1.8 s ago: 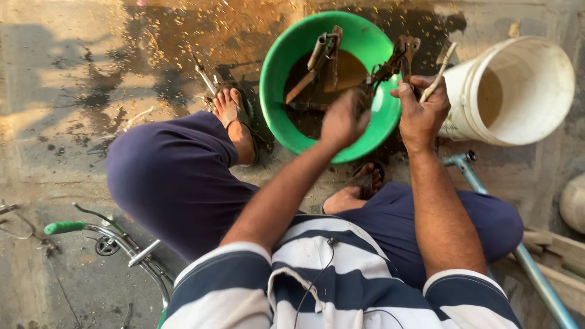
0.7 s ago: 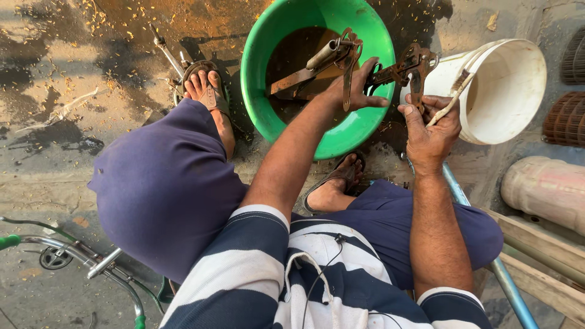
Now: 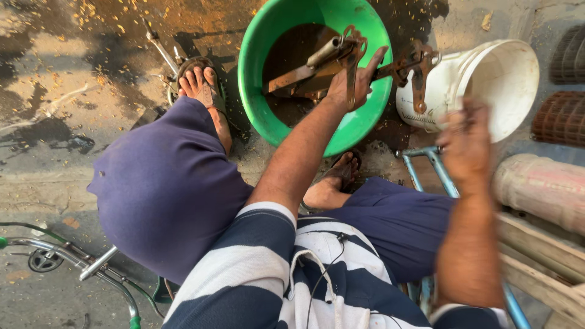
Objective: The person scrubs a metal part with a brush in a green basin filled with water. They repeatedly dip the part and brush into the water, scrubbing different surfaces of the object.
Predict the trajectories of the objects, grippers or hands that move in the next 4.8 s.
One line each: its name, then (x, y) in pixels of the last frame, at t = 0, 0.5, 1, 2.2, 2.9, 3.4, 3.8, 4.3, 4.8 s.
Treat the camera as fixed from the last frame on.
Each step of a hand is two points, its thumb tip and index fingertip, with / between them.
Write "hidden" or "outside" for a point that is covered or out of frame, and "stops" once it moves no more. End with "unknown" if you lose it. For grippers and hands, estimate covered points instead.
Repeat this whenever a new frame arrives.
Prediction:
rusty metal bicycle stand with spring: (358, 68) (359, 69) (361, 69) (371, 85) (373, 80) stops
white toothbrush: (466, 102) (417, 76) (427, 73) (503, 51) (433, 100) (419, 105) (429, 94) (418, 101) (421, 102)
left hand: (366, 91)/(382, 46) (358, 89)/(380, 52) (358, 88)/(382, 52) (370, 92)/(387, 58) (364, 87)/(384, 58) (362, 88)/(384, 59) (364, 93)/(382, 60) (368, 92)/(384, 57) (389, 94)/(401, 44)
right hand: (452, 107)/(451, 96) (431, 85)/(429, 83) (445, 84)/(446, 82) (475, 71)/(469, 76) (416, 116)/(407, 123) (414, 115)/(405, 123) (412, 102)/(402, 109) (419, 93)/(409, 106) (413, 97)/(404, 109)

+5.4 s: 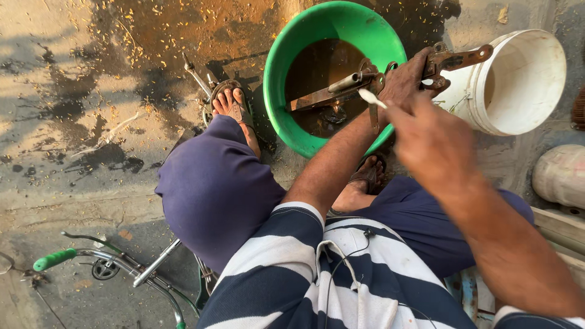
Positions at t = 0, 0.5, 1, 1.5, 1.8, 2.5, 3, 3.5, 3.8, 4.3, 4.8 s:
rusty metal bicycle stand with spring: (379, 84) (391, 63) (396, 55) (394, 60) (397, 55) (400, 42) (407, 36) (382, 51) (377, 52) (353, 59) (363, 38)
white toothbrush: (382, 104) (474, 118) (359, 135) (438, 51) (449, 51) (438, 55) (451, 71) (397, 54) (401, 60) (348, 125) hidden
dark wet scrubbing rag: hidden hidden hidden hidden hidden hidden hidden hidden hidden (334, 118) (348, 111)
left hand: (443, 91)/(431, 45) (449, 62)/(438, 29) (368, 2)/outside outside/(426, 19) outside/(420, 28) outside/(412, 19) outside/(402, 18) outside/(375, 17) outside outside/(349, 6) outside
right hand: (402, 122)/(396, 114) (492, 143)/(486, 128) (363, 141)/(363, 143) (457, 71)/(454, 54) (461, 60)/(458, 41) (463, 79)/(461, 62) (452, 83)/(450, 66) (417, 81)/(413, 65) (414, 84)/(412, 74) (351, 131)/(353, 124) (352, 119)/(356, 101)

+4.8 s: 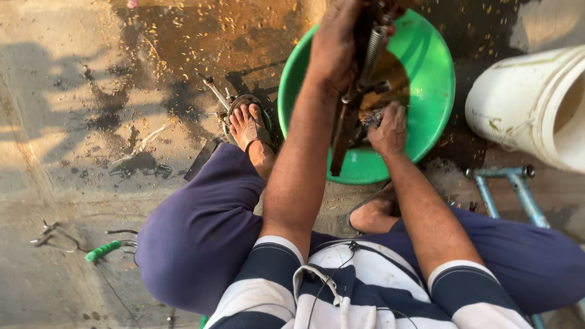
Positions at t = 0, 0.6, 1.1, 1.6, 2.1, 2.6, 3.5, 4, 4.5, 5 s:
rusty metal bicycle stand with spring: (363, 69) (434, 78) (429, 101) (415, 87) (399, 57) (393, 61) (404, 73) (403, 69) (410, 71) (411, 74)
white toothbrush: hidden hidden hidden hidden hidden (455, 130) (410, 110) (415, 82) (427, 73) (428, 94)
dark wet scrubbing rag: (372, 118) (470, 134) (446, 76) (462, 119) hidden hidden hidden hidden hidden hidden
left hand: outside (421, 24)/(452, 18) (393, 35)/(467, 44) (390, 27)/(439, 24) (345, 21)/(425, 8) (348, 23)/(434, 15) (370, 23)/(443, 22) (376, 25)/(443, 25) (382, 30)/(447, 21) (385, 30)/(451, 28)
right hand: (375, 128)/(382, 107) (480, 125)/(479, 113) (449, 86)/(448, 86) (462, 121)/(468, 112) (389, 121)/(394, 105) (454, 129)/(460, 114) (422, 122)/(421, 95) (430, 128)/(427, 103) (446, 126)/(443, 99) (438, 134)/(438, 107)

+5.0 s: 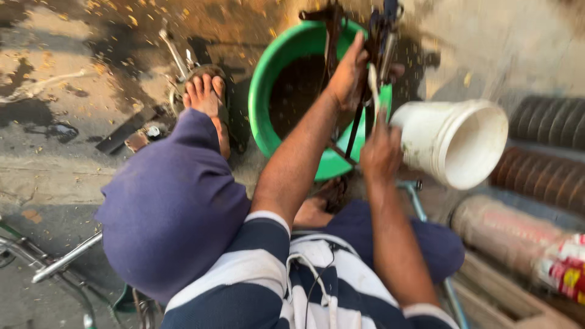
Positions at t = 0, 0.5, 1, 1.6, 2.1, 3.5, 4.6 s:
rusty metal bicycle stand with spring: (364, 78) (364, 80) (364, 74) (366, 81) (369, 84) (375, 89) (371, 94)
white toothbrush: (376, 93) (373, 98) (375, 94) (375, 115) (376, 100) (381, 81) (384, 82)
left hand: (356, 36)/(391, 52) (353, 37)/(389, 50) (352, 38)/(386, 50) (353, 41)/(382, 52) (357, 43)/(388, 59) (363, 52)/(394, 64) (361, 56)/(391, 70)
right hand: (377, 126)/(382, 104) (377, 134)/(382, 110) (372, 132)/(383, 112) (373, 129)/(379, 112) (374, 130)/(380, 114) (380, 101)/(383, 100) (392, 104)/(391, 103)

